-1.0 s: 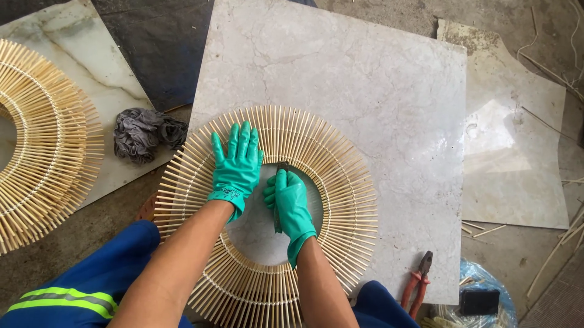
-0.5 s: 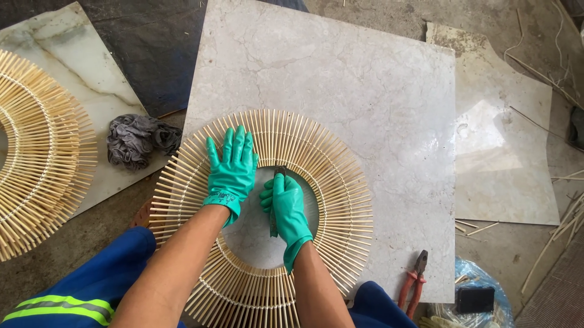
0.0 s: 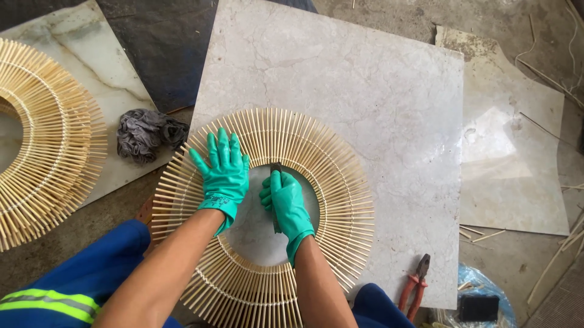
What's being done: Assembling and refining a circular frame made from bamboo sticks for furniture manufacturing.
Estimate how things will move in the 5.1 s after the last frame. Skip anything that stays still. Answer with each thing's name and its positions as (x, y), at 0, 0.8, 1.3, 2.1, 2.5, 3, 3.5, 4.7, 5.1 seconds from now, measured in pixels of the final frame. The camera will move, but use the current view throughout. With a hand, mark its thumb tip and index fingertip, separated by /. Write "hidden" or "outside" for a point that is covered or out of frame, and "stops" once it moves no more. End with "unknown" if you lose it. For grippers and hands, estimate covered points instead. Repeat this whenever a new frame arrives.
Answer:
left hand: (247, 157)/(234, 135) (255, 155)/(248, 131) (252, 155)/(243, 133) (251, 154)/(257, 131) (248, 159)/(269, 139) (251, 158)/(272, 139) (252, 158)/(276, 142) (245, 156)/(268, 140) (255, 151)/(271, 137)

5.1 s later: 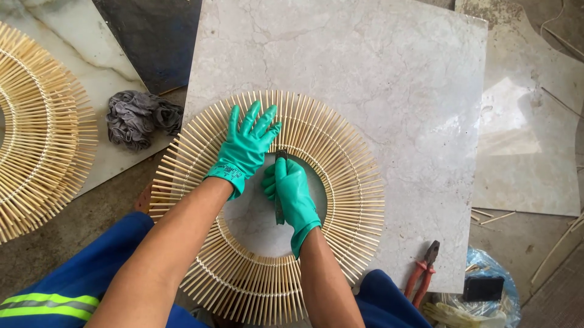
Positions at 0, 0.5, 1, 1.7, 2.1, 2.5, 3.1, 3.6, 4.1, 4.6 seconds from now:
dark flat metal tool: (280, 186) (279, 187) (279, 188) (281, 186) (279, 183) (281, 185) (296, 174) (284, 186) stops
left hand: (260, 137)/(277, 122) (256, 140)/(279, 125) (254, 140)/(283, 128) (258, 138)/(281, 122) (263, 144)/(278, 122) (259, 140)/(280, 124) (259, 138)/(274, 119) (257, 140)/(281, 127) (257, 141)/(285, 129) (246, 140)/(271, 123)
right hand: (279, 159)/(268, 172) (280, 161)/(268, 174) (281, 160)/(268, 173) (281, 159)/(271, 172) (277, 158)/(267, 171) (281, 159)/(269, 172) (292, 149)/(283, 161) (283, 160)/(272, 174) stops

